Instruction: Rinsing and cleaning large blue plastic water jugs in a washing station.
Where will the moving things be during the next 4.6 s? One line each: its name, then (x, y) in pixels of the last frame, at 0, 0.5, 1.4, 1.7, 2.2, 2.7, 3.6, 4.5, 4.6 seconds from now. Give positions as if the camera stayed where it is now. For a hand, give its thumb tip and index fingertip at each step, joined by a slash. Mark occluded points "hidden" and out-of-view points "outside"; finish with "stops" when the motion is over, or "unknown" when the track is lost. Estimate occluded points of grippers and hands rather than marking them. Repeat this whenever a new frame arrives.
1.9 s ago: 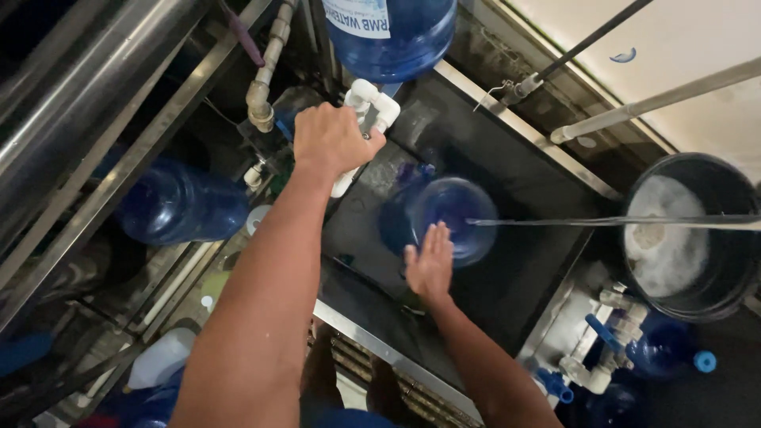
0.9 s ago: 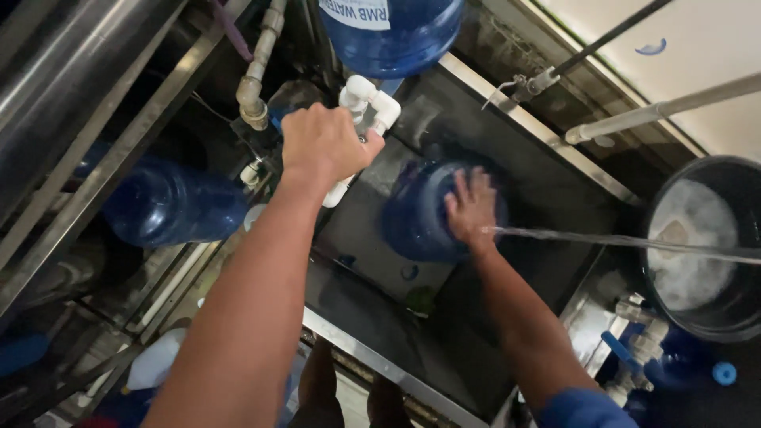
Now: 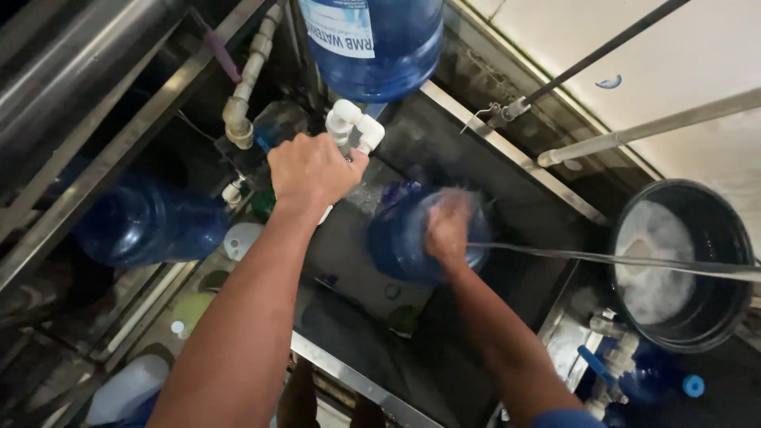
large blue water jug without cap: (426, 234) (422, 247) (418, 282) (465, 300) (584, 324) (657, 377) (573, 321) (547, 287) (542, 284)
left hand: (357, 151)/(328, 161) (376, 142)/(349, 136) (410, 273)/(387, 232) (457, 282)/(422, 224) (393, 232)/(398, 241) (452, 250)/(468, 255) (434, 259)/(449, 264) (387, 236)/(404, 233) (386, 236)/(406, 232)
right hand: (430, 216)/(433, 201) (424, 227)/(440, 200) (439, 304)/(445, 296) (518, 318)/(516, 318) outside/(744, 419) outside outside outside (752, 360)/(708, 309)

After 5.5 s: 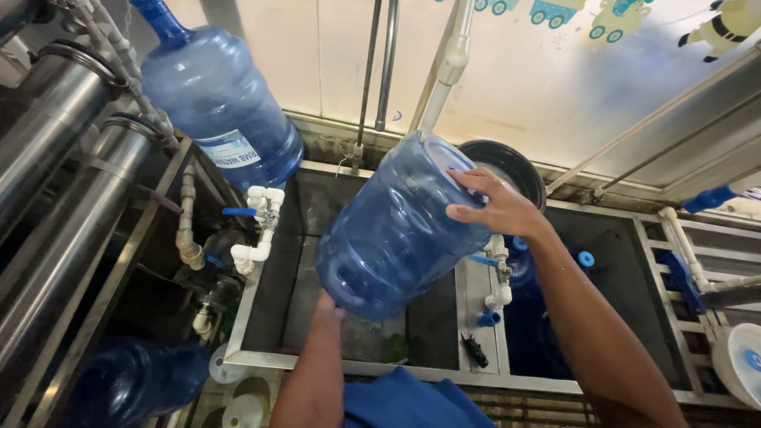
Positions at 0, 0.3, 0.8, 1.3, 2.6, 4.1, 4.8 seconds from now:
large blue water jug without cap: (402, 228) (400, 222) (396, 228) (410, 229) (453, 218) (360, 218) (363, 209)
left hand: (338, 264)/(352, 259) (324, 257)/(338, 245) (322, 259)/(333, 247) (326, 277)/(332, 261) (362, 276)/(373, 268) (364, 159)/(350, 147) (346, 130)/(326, 125)
right hand: (448, 216)/(450, 175) (453, 198)/(457, 166) (445, 211)/(460, 177) (460, 224)/(482, 174) (550, 301)/(518, 245) (399, 186)/(404, 162) (368, 145)/(370, 128)

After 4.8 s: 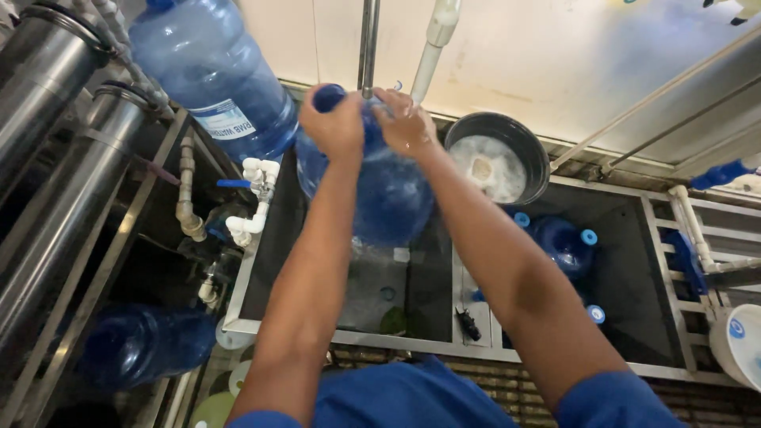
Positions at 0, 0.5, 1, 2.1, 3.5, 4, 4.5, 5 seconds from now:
large blue water jug without cap: (369, 178) (367, 175) (347, 154) (412, 208) (518, 232) (640, 283) (725, 354) outside
left hand: (351, 92)/(330, 87) (330, 118)/(319, 97) (252, 101)/(232, 86) (344, 235)/(363, 225) (432, 233)/(453, 232) (496, 229)/(517, 228) (733, 306)/(723, 271) outside
right hand: (376, 110)/(378, 91) (378, 95)/(366, 94) (446, 170)/(448, 162) (453, 221)/(478, 158) (507, 339)/(537, 235) outside outside outside

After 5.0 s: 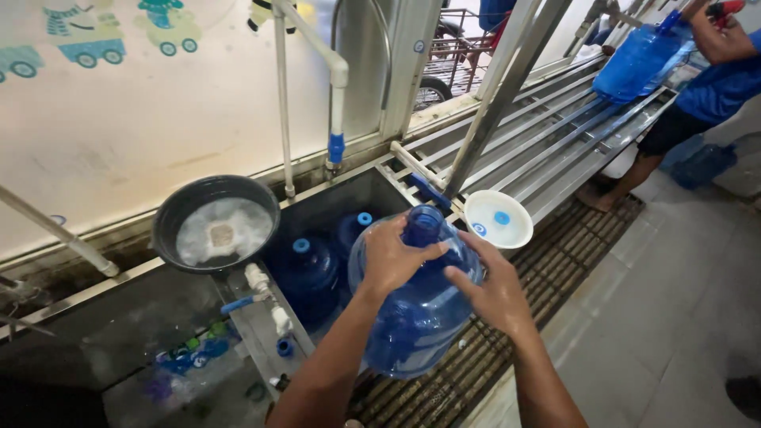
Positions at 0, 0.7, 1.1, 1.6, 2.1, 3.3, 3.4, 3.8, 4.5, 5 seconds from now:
large blue water jug without cap: (414, 297) (427, 296) (433, 282) (492, 219) (603, 139) (561, 133) (563, 132) (576, 117) (568, 110) (568, 110)
left hand: (445, 247)/(424, 219) (401, 243)/(397, 231) (360, 286)/(373, 294) (413, 233)/(406, 229) (546, 168)/(525, 167) (557, 138)/(532, 136) (553, 141)/(526, 140) (537, 150)/(524, 153) (509, 170)/(502, 173) (418, 244)/(418, 245)
right hand: (449, 267)/(463, 231) (433, 262)/(455, 236) (442, 259)/(465, 234) (542, 205)/(566, 191) (632, 125)/(656, 121) (560, 136)/(574, 121) (555, 144)/(564, 128) (556, 131)/(577, 106) (519, 166)/(519, 171) (444, 227)/(443, 230)

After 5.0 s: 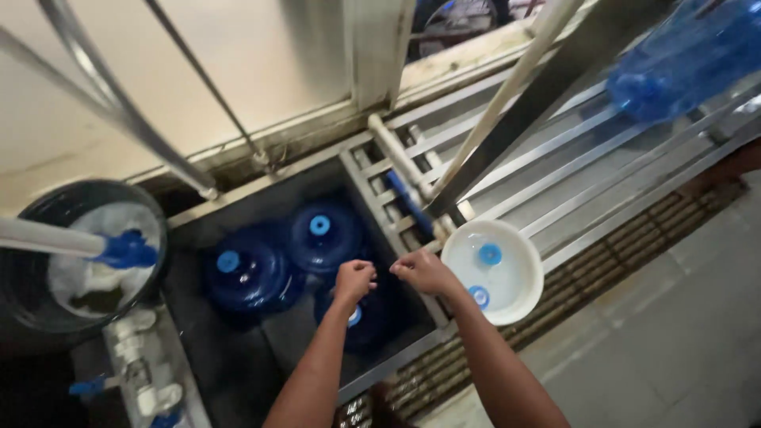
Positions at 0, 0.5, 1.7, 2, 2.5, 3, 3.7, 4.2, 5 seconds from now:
large blue water jug with small round sticker: (354, 319) (354, 319) (223, 402) outside outside outside outside (23, 426) outside
blue plastic jug cap: (353, 316) (353, 316) (173, 360) outside hidden outside outside outside outside
round white and blue cap seal: (354, 316) (354, 316) (166, 365) outside hidden outside outside outside outside
left hand: (372, 268)/(374, 267) (383, 321)/(364, 293) (214, 346)/(190, 332) outside outside outside outside outside outside
right hand: (393, 270)/(395, 269) (380, 329)/(379, 325) (382, 336)/(379, 334) (368, 339)/(362, 339) (255, 386)/(252, 381) (170, 427)/(177, 425) outside outside/(179, 422) outside

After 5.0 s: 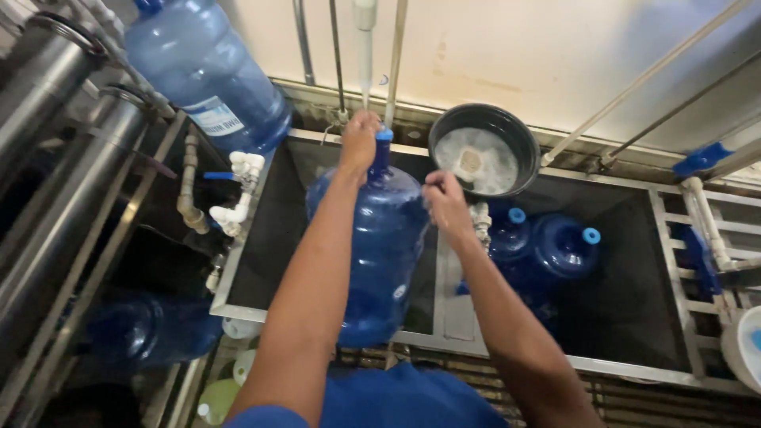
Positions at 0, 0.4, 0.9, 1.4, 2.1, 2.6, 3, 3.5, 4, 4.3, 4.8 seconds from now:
large blue water jug with small round sticker: (371, 247) (362, 241) (363, 240) (362, 242) (342, 247) (341, 244) (342, 246) (345, 254) (346, 255) (348, 257) (350, 261)
small black cap-opening tool: (424, 207) (400, 126) (400, 120) (436, 138) (416, 157) (379, 139) (381, 128) hidden hidden hidden hidden
blue plastic jug cap: (384, 136) (376, 129) (376, 130) (378, 134) (361, 160) (359, 159) (359, 157) (362, 165) (369, 173) (368, 171) (380, 159)
round white and blue cap seal: (384, 132) (379, 127) (372, 120) (410, 129) (404, 150) hidden hidden hidden hidden hidden hidden
left hand: (374, 119)/(379, 124) (372, 116)/(374, 116) (358, 116)/(372, 117) (359, 121)/(374, 125) (341, 142)/(359, 146) (340, 142)/(357, 143) (340, 142)/(356, 143) (335, 154)/(349, 158) (350, 157)/(366, 156) (365, 164)/(371, 154) (353, 153)/(374, 150)
right hand: (428, 191)/(427, 182) (379, 120)/(384, 122) (380, 118)/(382, 122) (417, 128)/(415, 133) (406, 163)/(406, 153) (362, 144)/(362, 137) (358, 123)/(363, 123) (358, 150)/(395, 189) (353, 151)/(396, 184) (355, 149)/(400, 186) (368, 154)/(389, 171)

